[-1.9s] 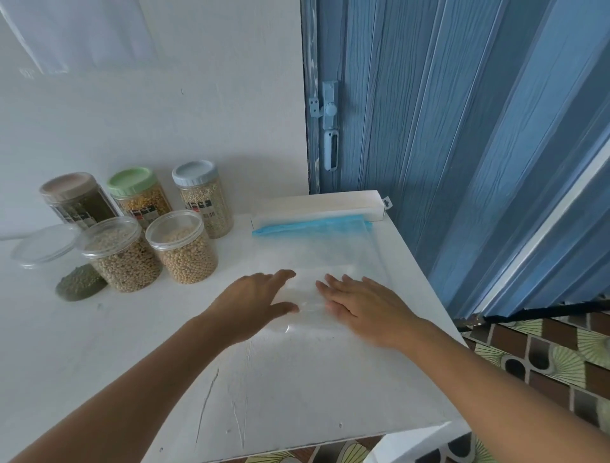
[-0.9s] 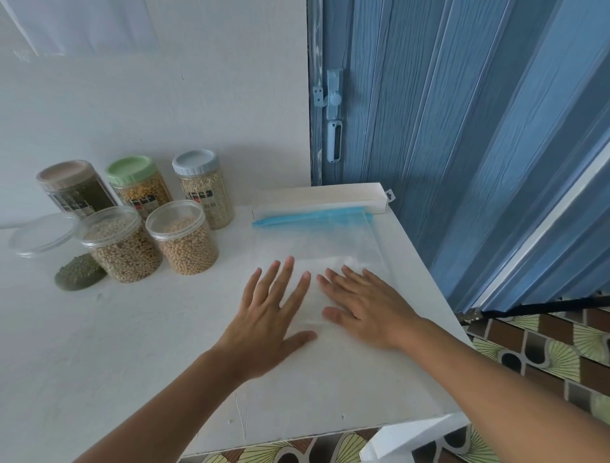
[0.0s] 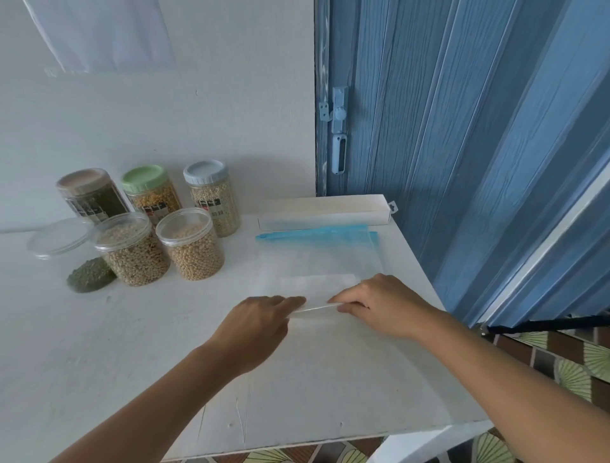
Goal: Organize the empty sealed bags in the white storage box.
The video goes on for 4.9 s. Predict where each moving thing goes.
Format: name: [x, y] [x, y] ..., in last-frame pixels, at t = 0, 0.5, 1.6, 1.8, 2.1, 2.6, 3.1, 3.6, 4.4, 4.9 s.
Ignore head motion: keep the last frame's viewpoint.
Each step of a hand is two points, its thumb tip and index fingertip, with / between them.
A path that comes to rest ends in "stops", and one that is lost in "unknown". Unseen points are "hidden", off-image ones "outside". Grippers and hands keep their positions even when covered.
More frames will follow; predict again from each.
clear zip bags with blue seal: [319, 277] [304, 298] [306, 288] [305, 291] [307, 295] [306, 296] [308, 291] [309, 280] [316, 281] [317, 276]
left hand: [288, 320]/[305, 294] [269, 316]/[279, 300] [280, 268]/[278, 255] [282, 260]/[274, 241] [297, 296]/[291, 258] [298, 299]/[290, 255] [291, 305]/[301, 290] [286, 299]/[297, 259] [300, 274]/[300, 263] [306, 264]/[305, 260]
right hand: [339, 303]/[327, 300] [353, 305]/[340, 281] [335, 260]/[327, 236] [307, 284]/[311, 256] [309, 288]/[313, 257] [307, 290]/[312, 259] [310, 283]/[318, 250] [325, 292]/[321, 244] [336, 274]/[328, 252] [334, 274]/[333, 247]

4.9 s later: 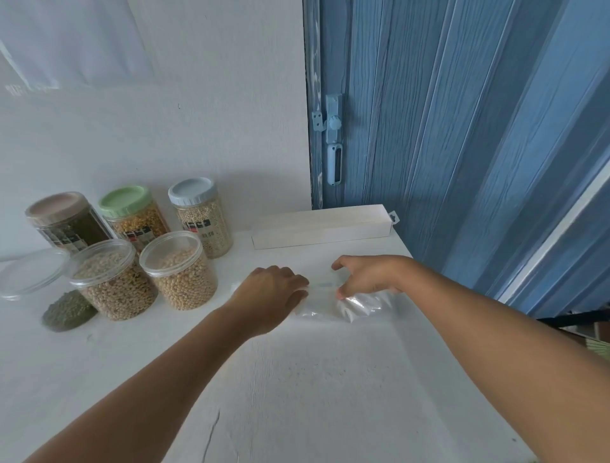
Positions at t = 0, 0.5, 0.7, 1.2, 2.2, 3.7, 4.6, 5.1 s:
clear zip bags with blue seal: [319, 300] [321, 294] [322, 293] [314, 299] [301, 318] [313, 212] [311, 230] [314, 234]
left hand: [306, 289]/[305, 282] [301, 279]/[303, 286] [301, 280]/[302, 284] [308, 295]/[304, 268] [284, 335]/[290, 289] [286, 209]/[280, 195] [285, 223]/[280, 228] [283, 220]/[280, 229]
right hand: [338, 297]/[334, 266] [355, 265]/[333, 250] [362, 273]/[346, 263] [321, 294]/[318, 272] [327, 320]/[312, 266] [339, 208]/[333, 165] [335, 236]/[335, 216] [344, 220]/[336, 222]

